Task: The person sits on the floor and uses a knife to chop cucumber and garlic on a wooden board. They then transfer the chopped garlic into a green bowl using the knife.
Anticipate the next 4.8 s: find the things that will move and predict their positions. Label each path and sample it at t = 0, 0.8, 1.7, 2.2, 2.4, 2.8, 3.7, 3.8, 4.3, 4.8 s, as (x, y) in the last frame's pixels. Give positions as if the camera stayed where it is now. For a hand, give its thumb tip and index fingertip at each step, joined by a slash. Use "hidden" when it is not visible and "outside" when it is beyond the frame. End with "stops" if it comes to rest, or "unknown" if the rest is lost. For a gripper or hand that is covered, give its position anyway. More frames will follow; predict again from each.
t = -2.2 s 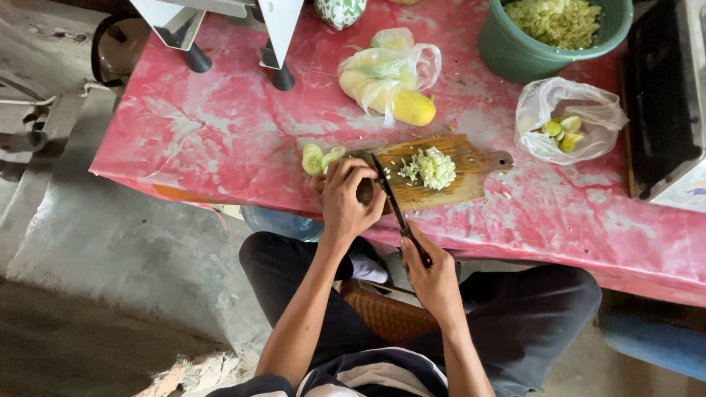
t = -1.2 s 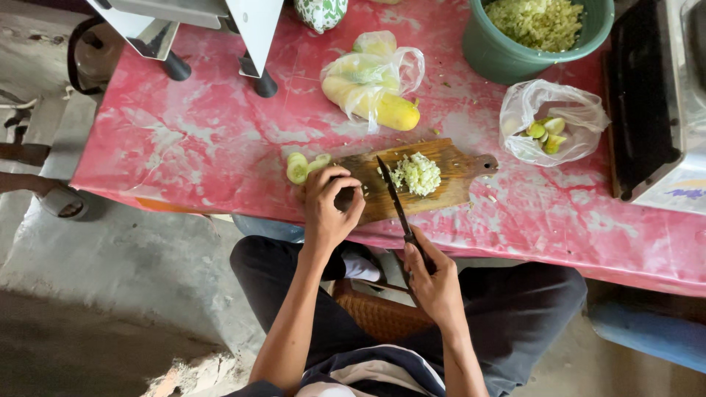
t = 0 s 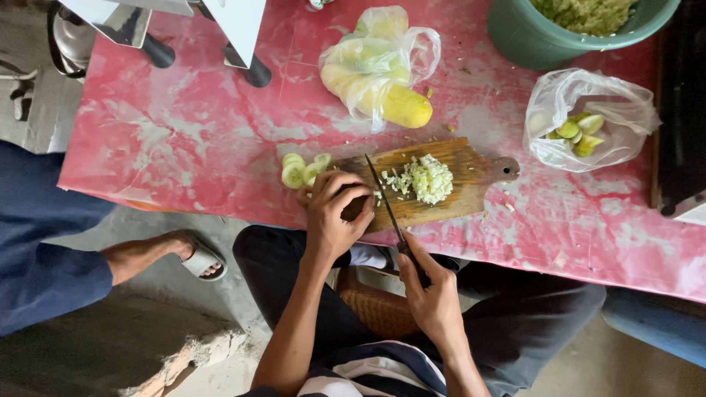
black-handled kitchen knife: (395, 223) (428, 221) (585, 151) (658, 16) (623, 20) (562, 19) (625, 9) outside (613, 15) (647, 1)
wooden cutting board: (419, 183) (421, 185) (476, 138) outside outside (542, 3) (517, 14) (516, 14) (512, 11) (510, 11)
pile of finely chopped pale vegetable: (427, 180) (430, 178) (494, 130) outside outside outside hidden hidden hidden hidden
left hand: (372, 201)/(369, 194) (384, 246)/(380, 152) (425, 182)/(430, 99) (492, 13)/outside (490, 22)/outside (485, 31)/outside (475, 46)/outside (475, 44)/outside (474, 42)/outside (469, 47)/outside
right hand: (401, 258)/(405, 231) (438, 262)/(436, 236) (596, 211)/(597, 176) (640, 82)/(653, 66) (614, 73)/(620, 65) (566, 65)/(564, 63) (627, 25)/(627, 35) (637, 18)/(638, 19) (621, 48)/(615, 54) (645, 21)/(652, 25)

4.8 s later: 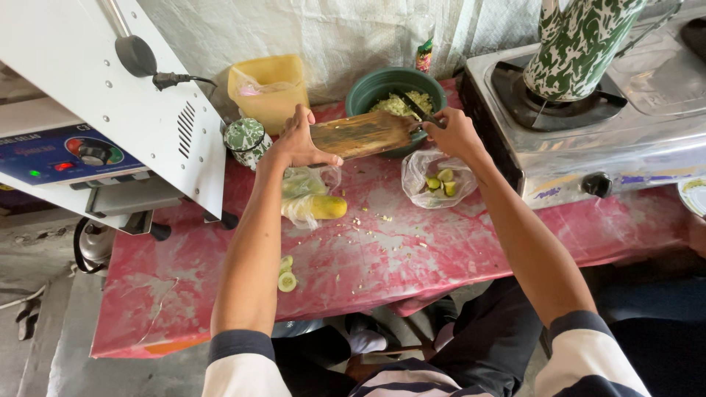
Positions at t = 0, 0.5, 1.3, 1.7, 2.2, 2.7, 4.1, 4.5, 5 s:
black-handled kitchen knife: (421, 115) (420, 117) (375, 135) (389, 137) (419, 123) (413, 129) (422, 128) (422, 131) (410, 163)
wooden cutting board: (361, 135) (360, 137) (352, 141) (356, 144) (355, 147) (351, 143) (344, 158) (318, 167) (337, 239)
left hand: (336, 164)/(310, 120) (335, 167)/(308, 123) (336, 171)/(305, 119) (338, 171)/(309, 122) (336, 177)/(304, 132) (336, 174)/(299, 128) (325, 192)/(289, 144) (301, 209)/(266, 162) (313, 278)/(284, 226)
right hand: (425, 125)/(433, 123) (423, 127)/(429, 127) (388, 146)/(391, 146) (398, 148)/(400, 148) (425, 133)/(432, 135) (424, 141)/(427, 144) (428, 138)/(431, 140) (429, 142)/(432, 145) (421, 185)/(418, 183)

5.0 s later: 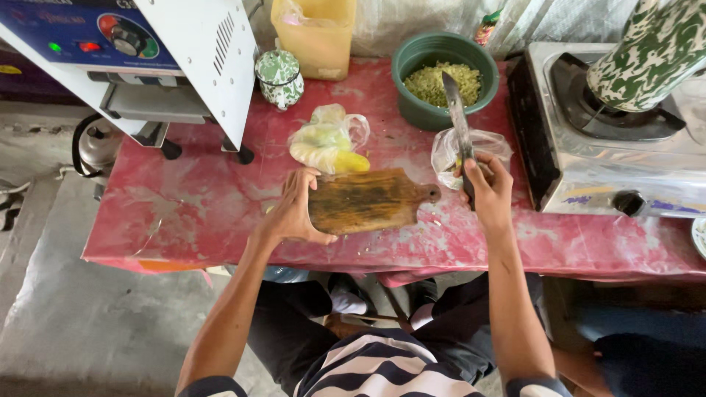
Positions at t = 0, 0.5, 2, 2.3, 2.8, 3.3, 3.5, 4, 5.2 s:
black-handled kitchen knife: (462, 137) (399, 217) (389, 240) (381, 246) (376, 241) (378, 248) (375, 240) stops
wooden cutting board: (366, 201) (366, 223) (370, 216) stops
left hand: (334, 235)/(316, 176) (333, 255)/(327, 203) (359, 230)/(357, 216) (364, 235)/(362, 226) stops
right hand: (470, 162)/(465, 160) (403, 245)/(403, 237) (392, 270)/(399, 250) (385, 276)/(390, 252) (379, 267)/(382, 245) (382, 275)/(387, 255) (377, 266)/(381, 245) (376, 269)/(381, 247) (376, 274)/(382, 251)

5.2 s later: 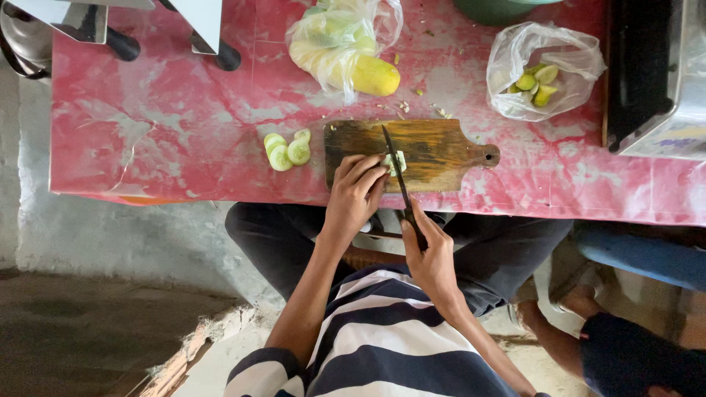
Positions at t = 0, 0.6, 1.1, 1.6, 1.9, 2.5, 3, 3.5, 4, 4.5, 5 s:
black-handled kitchen knife: (403, 187) (403, 185) (398, 185) (396, 188) (397, 185) (394, 184) (406, 183) (405, 188) (410, 190) (418, 196) (438, 194)
left hand: (385, 177)/(385, 169) (384, 177)/(383, 168) (384, 177)/(384, 169) (382, 175)/(382, 169) (382, 176)/(381, 170) (382, 176)/(381, 171) (388, 182)/(399, 157) (384, 181)/(395, 156) (395, 179)/(397, 157) (399, 166)/(397, 159) (416, 201)/(431, 167)
right hand: (406, 226)/(413, 198) (404, 218)/(413, 195) (400, 218)/(407, 193) (398, 222)/(405, 197) (398, 219)/(408, 194) (396, 220)/(402, 196) (409, 215)/(414, 187) (409, 219)/(415, 191) (408, 214)/(415, 187) (428, 236)/(436, 208) (448, 226)/(438, 203)

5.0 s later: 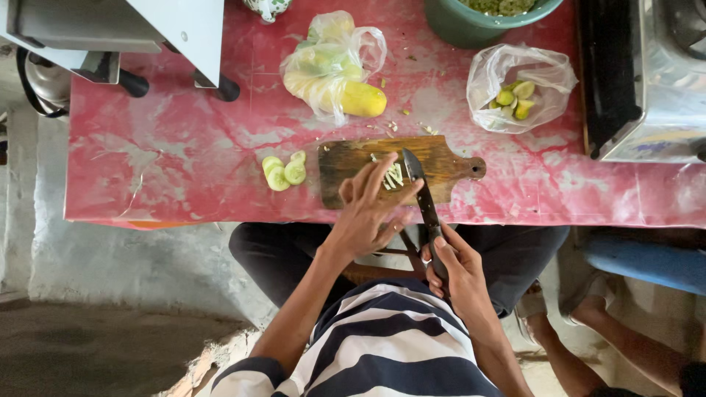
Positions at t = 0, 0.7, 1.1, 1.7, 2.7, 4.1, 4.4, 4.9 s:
black-handled kitchen knife: (428, 212) (423, 204) (427, 203) (435, 201) (440, 198) (437, 202) stops
left hand: (407, 219)/(419, 186) (396, 205)/(380, 167) (404, 201)/(402, 180) (393, 201)/(392, 183) (409, 187)/(415, 174) (406, 184)/(405, 177) stops
right hand: (439, 242)/(429, 220) (432, 242)/(428, 220) (432, 238)/(430, 219) (437, 234)/(440, 213) (440, 232)/(443, 209) (439, 238)/(449, 214) (432, 237)/(441, 214) (430, 231)/(444, 209)

